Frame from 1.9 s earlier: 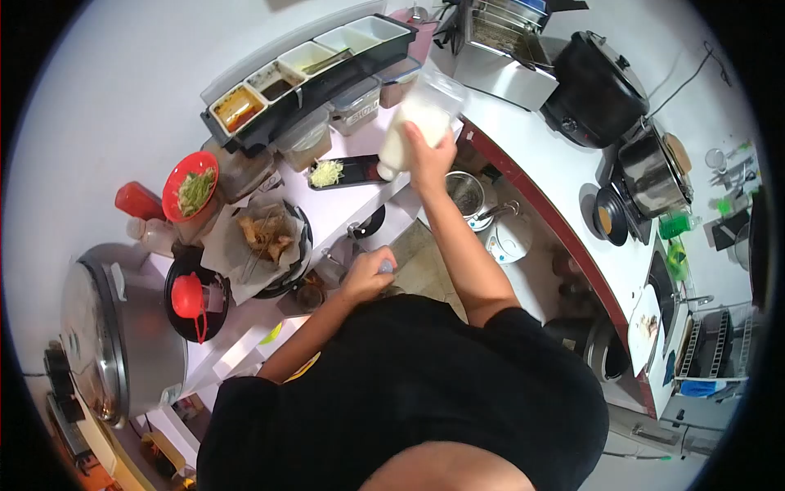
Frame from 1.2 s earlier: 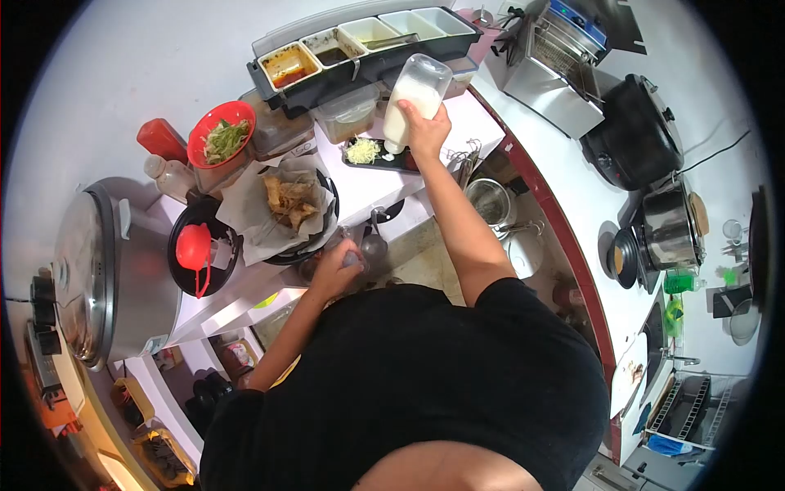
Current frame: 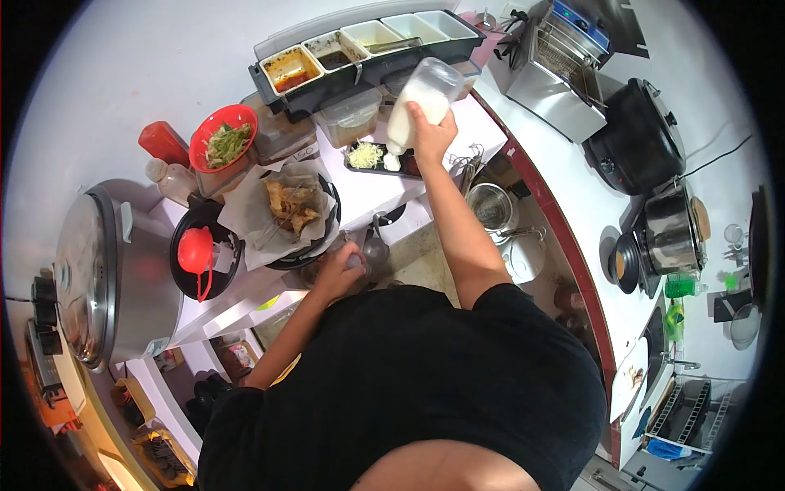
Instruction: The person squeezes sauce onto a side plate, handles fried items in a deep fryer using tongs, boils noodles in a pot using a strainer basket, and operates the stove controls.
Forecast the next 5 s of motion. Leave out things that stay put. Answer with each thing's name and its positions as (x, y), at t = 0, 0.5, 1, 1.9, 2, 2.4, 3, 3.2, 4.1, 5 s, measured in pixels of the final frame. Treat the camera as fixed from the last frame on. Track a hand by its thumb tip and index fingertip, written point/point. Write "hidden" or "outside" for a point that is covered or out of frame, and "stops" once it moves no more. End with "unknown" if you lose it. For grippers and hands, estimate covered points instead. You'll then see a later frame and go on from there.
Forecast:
white sauce squeeze bottle: (423, 103) (456, 136) (406, 131) (136, 86) (141, 90) (125, 85) (168, 169) (162, 168) (154, 170) (154, 170)
small clear bottle cap: (355, 261) (377, 204) (329, 206) (106, 175) (102, 173) (97, 163) hidden hidden hidden hidden
black three-compartment sauce dish: (383, 161) (383, 161) hidden hidden hidden hidden hidden hidden (389, 156) (412, 241)
left hand: (362, 272)/(360, 260) (353, 195)/(382, 186) (299, 196)/(334, 178) (87, 183)/(94, 153) (81, 183)/(90, 151) (113, 211)/(120, 185) (155, 303)/(158, 294) (148, 311)/(151, 300) (363, 286)/(376, 286) (300, 443)/(298, 434)
right hand: (412, 102)/(425, 100) (486, 119)/(457, 112) (397, 132)/(394, 119) (98, 99)/(121, 69) (104, 89)/(126, 74) (86, 87)/(109, 70) (135, 174)/(141, 139) (131, 177)/(138, 137) (414, 179)/(425, 153) (407, 238)/(421, 205)

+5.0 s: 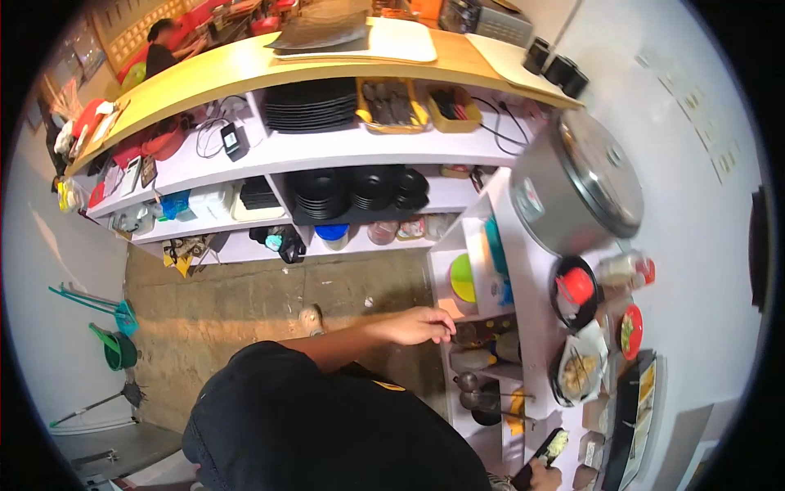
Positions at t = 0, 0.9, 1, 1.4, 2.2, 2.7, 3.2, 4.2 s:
black three-compartment sauce dish: (545, 457) (321, 20) (318, 25) (317, 28) (317, 36) stops
metal spoon: hidden hidden hidden hidden hidden hidden (358, 138) (441, 119)
left hand: (445, 333)/(452, 334) (231, 197)/(236, 197) (232, 208)/(236, 209) unknown
right hand: (544, 452)/(555, 462) (326, 21)/(332, 11) (323, 26)/(329, 17) unknown

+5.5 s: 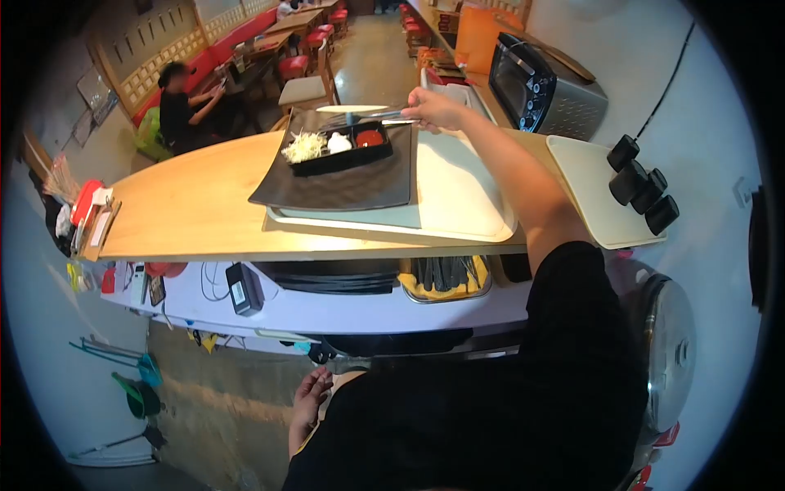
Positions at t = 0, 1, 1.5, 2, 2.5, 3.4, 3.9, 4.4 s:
metal spoon: (372, 122) (364, 137) hidden hidden hidden hidden hidden hidden
metal fork: (372, 115) (365, 131) hidden hidden hidden hidden hidden hidden
left hand: (323, 377)/(324, 369) (353, 391)/(353, 393) outside outside unknown
right hand: (401, 112)/(411, 107) (571, 373)/(578, 364) outside outside unknown

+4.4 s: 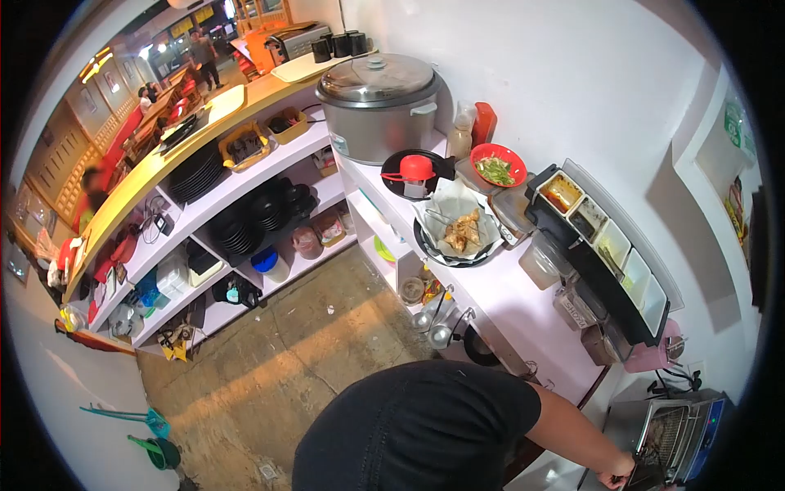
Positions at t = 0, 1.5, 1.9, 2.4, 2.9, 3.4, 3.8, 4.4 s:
left hand: (620, 488)/(618, 485) outside/(610, 490) (615, 474)/(621, 465) (622, 474)/(625, 469) stops

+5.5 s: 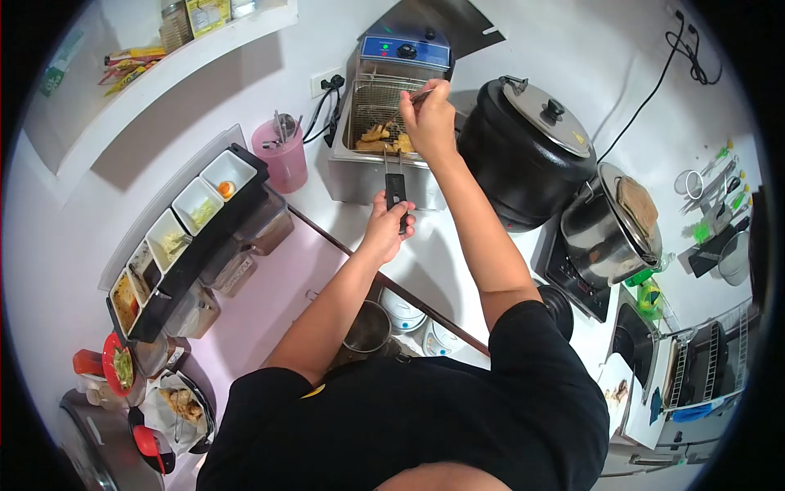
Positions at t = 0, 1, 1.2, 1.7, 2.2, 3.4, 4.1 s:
metal tongs: (411, 103) (498, 155) (479, 142) (417, 118) (455, 128) (417, 118) (413, 112)
left hand: (407, 204)/(398, 193) (401, 182)/(398, 177) (401, 197)/(394, 186) (402, 206)/(393, 193) (401, 200)/(392, 188) (398, 178)/(399, 178) (400, 180)/(397, 178)
right hand: (404, 94)/(427, 87) (513, 150)/(534, 161) (495, 142)/(517, 152) (406, 115)/(428, 111) (482, 120)/(494, 132) (423, 104)/(442, 103) (415, 105)/(434, 101)

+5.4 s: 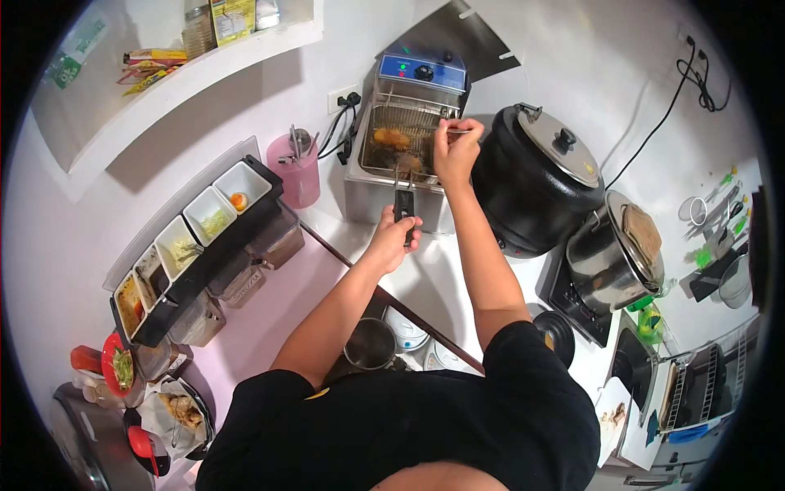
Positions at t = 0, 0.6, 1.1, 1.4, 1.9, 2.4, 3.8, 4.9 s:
metal tongs: (449, 130) (463, 144) (438, 144) (447, 146) hidden hidden hidden hidden
steel stockpot lid: (635, 241) (635, 241) (635, 241) (635, 241) (635, 241) (635, 241) (552, 129) (547, 106)
brown cloth pot holder: (642, 231) (642, 231) (642, 231) (642, 231) (642, 231) (642, 231) (561, 108) (564, 103)
left hand: (414, 220)/(407, 211) (414, 216)/(407, 207) (376, 293)/(386, 270) (315, 324)/(334, 304) (346, 329)/(369, 311) (655, 286)/(655, 284) (556, 107)/(560, 97) (581, 97)/(544, 94)
right hand: (440, 122)/(458, 125) (461, 134)/(478, 135) (432, 138)/(450, 137) (458, 143)/(475, 145) (488, 264)/(506, 258) (582, 438)/(585, 428) (575, 432)/(578, 427) (569, 430)/(572, 426)

